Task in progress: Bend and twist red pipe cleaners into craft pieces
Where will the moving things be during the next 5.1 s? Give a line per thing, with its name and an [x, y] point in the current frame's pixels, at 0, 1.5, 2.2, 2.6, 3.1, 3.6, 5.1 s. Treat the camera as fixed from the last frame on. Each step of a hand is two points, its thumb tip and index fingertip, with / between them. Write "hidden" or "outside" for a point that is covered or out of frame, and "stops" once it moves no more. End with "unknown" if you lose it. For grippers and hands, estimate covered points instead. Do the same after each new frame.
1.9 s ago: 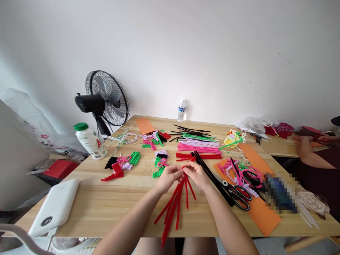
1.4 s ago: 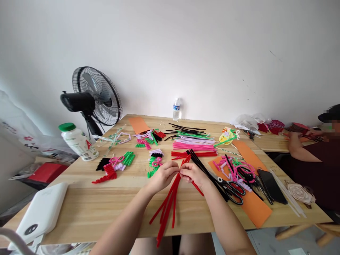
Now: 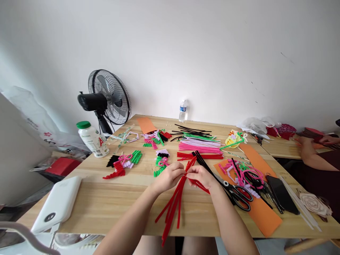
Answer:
red pipe cleaner: [193, 181] [190, 176] [192, 177] [188, 174] [195, 181] [189, 172] [189, 170]
left hand: [184, 175]/[189, 176] [182, 177]/[179, 179] [183, 178]/[183, 180] [181, 172]/[179, 174] [184, 182]/[187, 183] [182, 171]/[181, 174] [183, 170]/[184, 167]

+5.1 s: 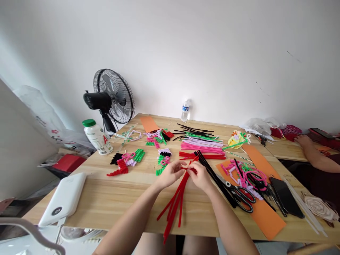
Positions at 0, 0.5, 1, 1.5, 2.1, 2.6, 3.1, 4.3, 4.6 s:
red pipe cleaner: [191, 169] [191, 171] [190, 170] [195, 159] [198, 163] [198, 163] [192, 164] [196, 160] [195, 162]
left hand: [185, 169]/[186, 166] [184, 170]/[183, 176] [185, 171]/[187, 171] [184, 165]/[185, 167] [184, 171]/[187, 171] [185, 169]/[188, 172] [185, 170]/[182, 175] [186, 170]/[186, 169] [185, 170]/[185, 173]
right hand: [187, 169]/[186, 171] [187, 172]/[186, 174] [188, 169]/[186, 171] [191, 166]/[191, 164] [187, 169]/[186, 169] [189, 169]/[188, 170] [186, 171]/[186, 173] [189, 167]/[189, 168] [187, 169]/[187, 170]

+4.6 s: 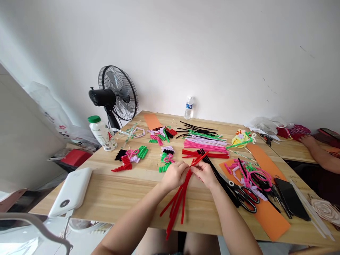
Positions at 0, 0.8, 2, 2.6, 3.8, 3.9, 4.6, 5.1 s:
left hand: [188, 168]/[188, 172] [189, 168]/[185, 175] [189, 168]/[188, 174] [188, 168]/[190, 169] [191, 171]/[188, 175] stops

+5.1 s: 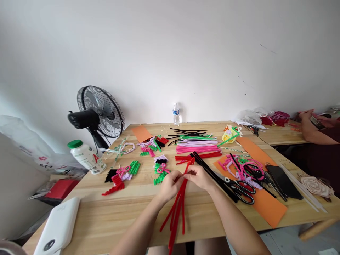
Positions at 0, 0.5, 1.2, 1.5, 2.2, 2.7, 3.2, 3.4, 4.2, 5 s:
red pipe cleaner: [186, 169] [186, 167] [186, 168] [185, 172] [184, 173] [185, 172] [185, 170] [184, 173] [183, 176] [182, 174]

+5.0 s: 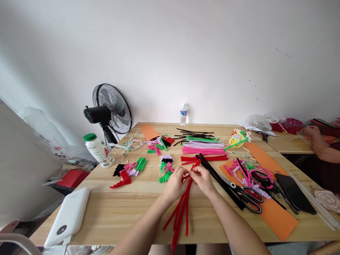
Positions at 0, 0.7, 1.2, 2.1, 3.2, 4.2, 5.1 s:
red pipe cleaner: [189, 175] [188, 176] [184, 182] [188, 177] [189, 177] [185, 186] [195, 169]
right hand: [189, 171]/[192, 175] [189, 170]/[191, 175] [190, 172]/[192, 175] [190, 171]/[191, 175] [189, 173]/[190, 176] [192, 171]/[192, 175] [206, 161]/[205, 162]

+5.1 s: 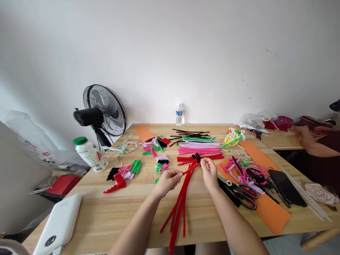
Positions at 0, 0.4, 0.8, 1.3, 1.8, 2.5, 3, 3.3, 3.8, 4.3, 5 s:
red pipe cleaner: [190, 169] [193, 168] [193, 172] [188, 167] [173, 166] [133, 169] stops
red pipe cleaner: hidden hidden hidden hidden hidden [180, 196] [186, 198] [192, 181] [183, 183] [183, 175] [177, 161]
left hand: [184, 173]/[182, 178] [182, 172]/[183, 176] [185, 182]/[184, 183] [176, 171]/[176, 169] [175, 163]/[179, 162] [170, 164]/[171, 160] [185, 184]/[190, 185] [189, 175]/[190, 182] [187, 176]/[186, 179] [181, 169]/[180, 172] [162, 159]/[158, 164]
right hand: [202, 160]/[201, 161] [206, 158]/[205, 160] [205, 158]/[204, 159] [203, 159]/[202, 160] [190, 166]/[191, 168] [186, 177]/[186, 175] [193, 172]/[192, 171] [196, 162]/[198, 161] [186, 171]/[185, 169] [185, 173]/[184, 172] [191, 171]/[190, 159]

